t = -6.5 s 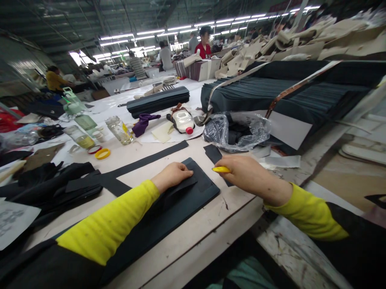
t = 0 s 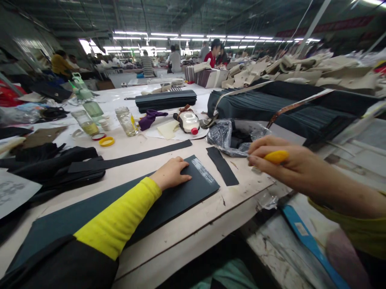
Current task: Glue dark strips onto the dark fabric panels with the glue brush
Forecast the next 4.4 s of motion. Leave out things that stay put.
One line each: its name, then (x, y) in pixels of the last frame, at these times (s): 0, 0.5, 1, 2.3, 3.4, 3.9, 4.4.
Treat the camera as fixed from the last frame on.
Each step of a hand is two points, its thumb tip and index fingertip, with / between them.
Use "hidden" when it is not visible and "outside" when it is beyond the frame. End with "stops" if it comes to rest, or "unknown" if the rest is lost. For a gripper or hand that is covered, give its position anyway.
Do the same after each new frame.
yellow-handled glue brush: (273, 158) (239, 177) (240, 175) (230, 198) (221, 186) (231, 166) hidden
short dark strip: (223, 166) (223, 166) (223, 166) (207, 177) (202, 172) stops
left hand: (191, 178)/(189, 166) (191, 177)/(189, 166) (192, 172)/(192, 165) (206, 170)/(204, 161) (196, 163)/(196, 151) (205, 192)/(199, 172) outside/(60, 272)
right hand: (250, 163)/(247, 169) (235, 177)/(234, 179) (236, 177)/(236, 177) (228, 193)/(216, 187) (219, 180)/(213, 180) (224, 175)/(213, 173) unknown

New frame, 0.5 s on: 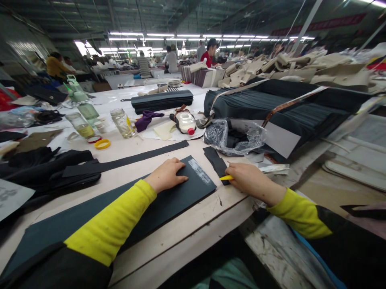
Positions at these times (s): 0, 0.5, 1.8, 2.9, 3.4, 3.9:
yellow-handled glue brush: (235, 177) (237, 175) (226, 198) (217, 186) (226, 166) hidden
short dark strip: (217, 164) (219, 166) (202, 178) (199, 172) stops
left hand: (188, 178)/(186, 166) (188, 173)/(188, 165) (201, 171)/(200, 161) (193, 164)/(193, 151) (201, 193)/(195, 173) outside/(53, 279)
right hand: (232, 177)/(231, 178) (232, 176)/(233, 176) (224, 194)/(211, 187) (215, 180)/(210, 180) (220, 175)/(209, 173) unknown

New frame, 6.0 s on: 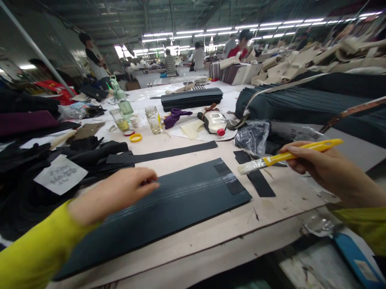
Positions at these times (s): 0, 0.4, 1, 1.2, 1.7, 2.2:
yellow-handled glue brush: (286, 156) (319, 167) (295, 146) (255, 140) (272, 158) (276, 179)
long dark strip: (164, 153) (156, 156) (191, 152) (201, 150) (187, 177) (198, 186)
left hand: (158, 185)/(156, 185) (199, 147)/(194, 146) (201, 143)/(197, 147) (203, 148)/(199, 151) (229, 159)/(218, 168) (233, 172)/(226, 179)
right hand: (287, 147)/(282, 153) (322, 155)/(315, 159) (254, 138)/(248, 141) (234, 143)/(240, 148) (249, 157)/(255, 164) (260, 176)/(260, 180)

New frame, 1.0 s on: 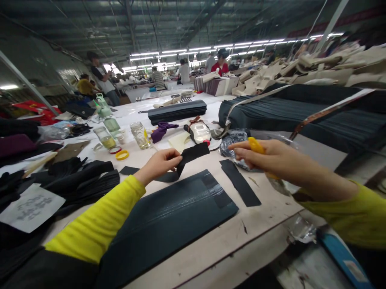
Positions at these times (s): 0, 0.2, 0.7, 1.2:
yellow-handled glue brush: (264, 159) (231, 154) (247, 171) (257, 189)
long dark strip: (178, 167) (186, 165) (173, 194) (186, 202)
left hand: (184, 159)/(181, 162) (185, 165)/(182, 168) (208, 175)/(201, 184) (218, 185)/(212, 193)
right hand: (227, 154)/(226, 154) (213, 158)/(220, 162) (226, 172)/(233, 178) (242, 187)/(244, 191)

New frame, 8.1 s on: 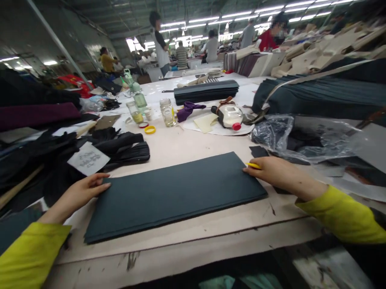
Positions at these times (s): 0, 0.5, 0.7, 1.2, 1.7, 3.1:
yellow-handled glue brush: (258, 167) (305, 150) (345, 135) (298, 156) (301, 181) (314, 212)
dark teal fabric panel: (175, 193) (187, 189) (163, 181) stops
short dark strip: (261, 153) (261, 153) (261, 153) (261, 153) (261, 153) (259, 181)
left hand: (115, 182)/(112, 177) (112, 187)/(109, 175) (124, 177)/(124, 164) (232, 186)/(234, 173) (233, 188)/(234, 174) (273, 173)/(264, 173)

